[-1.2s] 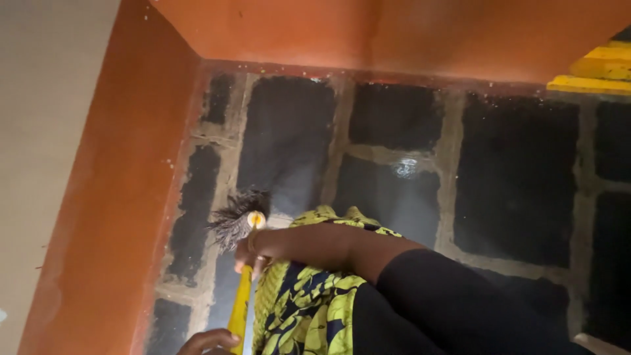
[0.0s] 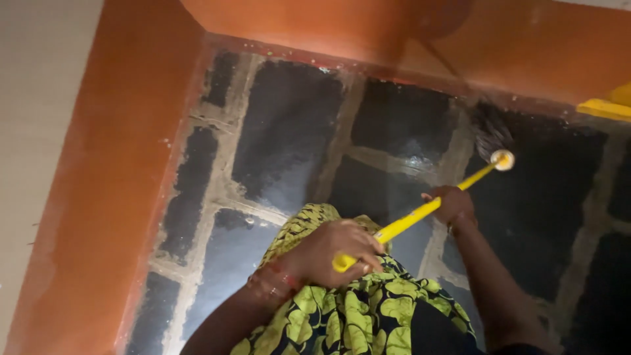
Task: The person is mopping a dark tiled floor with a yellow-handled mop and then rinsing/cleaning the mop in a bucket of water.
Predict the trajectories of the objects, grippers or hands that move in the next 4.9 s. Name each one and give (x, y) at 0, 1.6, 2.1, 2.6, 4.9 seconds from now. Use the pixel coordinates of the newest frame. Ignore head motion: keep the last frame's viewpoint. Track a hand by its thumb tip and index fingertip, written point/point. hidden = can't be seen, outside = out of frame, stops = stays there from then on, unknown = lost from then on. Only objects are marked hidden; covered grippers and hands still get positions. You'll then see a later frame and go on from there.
yellow-handled string mop: (430, 207) (122, 262) (123, 312) (178, 244) (152, 319)
left hand: (369, 270)/(374, 272) outside unknown
right hand: (423, 197)/(431, 200) (156, 247)/(154, 244) (122, 323)/(129, 313) (181, 245)/(177, 242) (151, 326)/(154, 318)

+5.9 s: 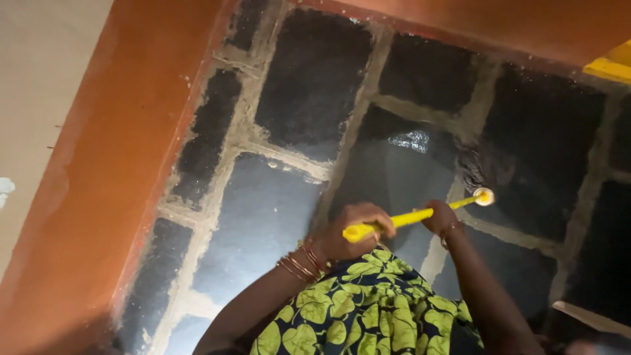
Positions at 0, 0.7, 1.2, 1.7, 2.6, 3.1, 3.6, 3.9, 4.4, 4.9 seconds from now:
yellow-handled string mop: (422, 214) (162, 280) (126, 300) (281, 338) outside outside outside outside outside outside
left hand: (376, 237)/(384, 233) outside unknown
right hand: (415, 214)/(422, 212) (172, 276)/(177, 267) (133, 307)/(129, 295) (287, 311)/(289, 308) outside outside outside (388, 354)/(395, 354) outside outside

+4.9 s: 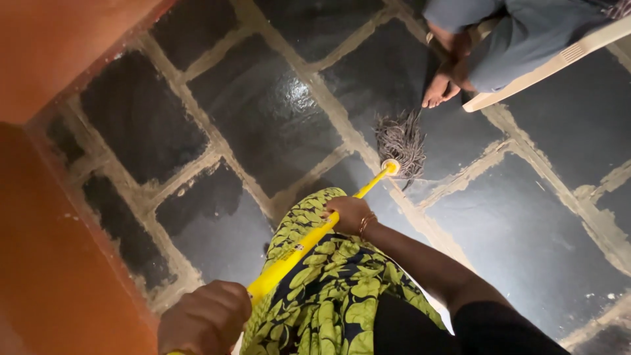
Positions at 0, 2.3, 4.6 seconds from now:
yellow-handled string mop: (331, 221) outside outside
left hand: (207, 352)/outside outside unknown
right hand: (327, 215)/(333, 215) (264, 348)/(264, 340) outside

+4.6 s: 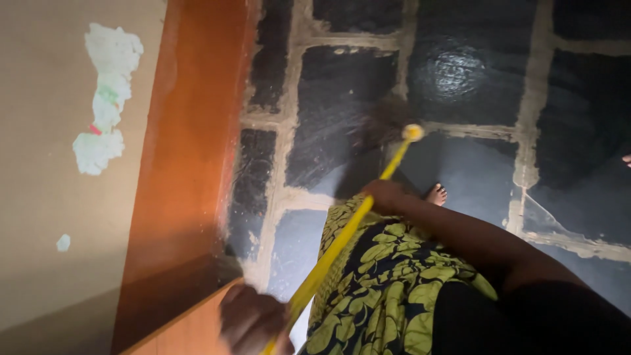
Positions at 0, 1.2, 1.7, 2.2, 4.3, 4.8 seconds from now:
yellow-handled string mop: (367, 205) (298, 247) (346, 270) (561, 305) outside outside
right hand: (362, 208)/(367, 207) (308, 250)/(297, 244) (352, 276)/(346, 271) (521, 289)/(517, 272) outside outside

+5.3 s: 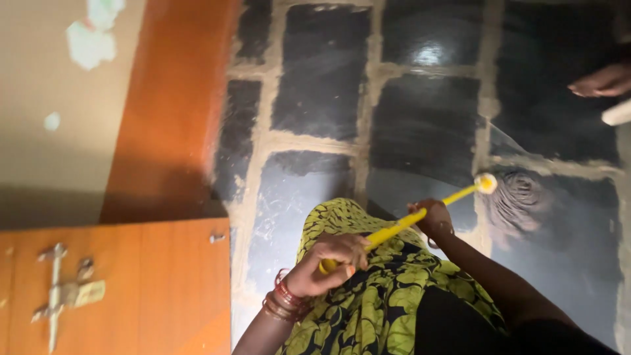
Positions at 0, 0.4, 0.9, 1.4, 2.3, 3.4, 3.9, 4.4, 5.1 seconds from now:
yellow-handled string mop: (416, 216) (282, 217) (228, 258) (262, 253) (413, 223) (288, 270) (346, 269) (455, 250) outside
left hand: (353, 269)/(349, 269) (248, 330)/(246, 339) (267, 347)/outside outside (354, 274)/(358, 265) unknown
right hand: (408, 211)/(420, 220) (287, 216)/(294, 212) (240, 263)/(242, 254) (281, 248)/(281, 245) (420, 217)/(422, 210) (294, 275)/(289, 274) (350, 278)/(345, 274) (459, 260)/(453, 249) (592, 322)/(603, 325)

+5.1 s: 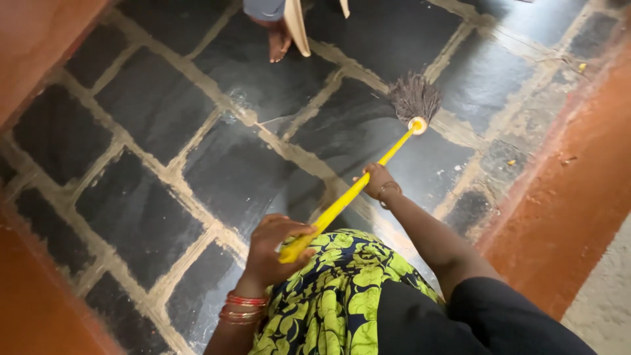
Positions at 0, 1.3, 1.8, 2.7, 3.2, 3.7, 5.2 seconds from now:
yellow-handled string mop: (363, 181) (312, 147) (313, 137) (235, 155) (248, 183) (341, 79) (290, 156)
left hand: (313, 249)/(310, 232) (219, 163)/(228, 173) (196, 154)/(216, 161) (266, 225)/(258, 220) unknown
right hand: (354, 182)/(364, 174) (325, 165)/(327, 160) (323, 162)/(320, 151) (242, 177)/(244, 176) (254, 186)/(256, 184) (340, 84)/(341, 77) (296, 175)/(302, 171)

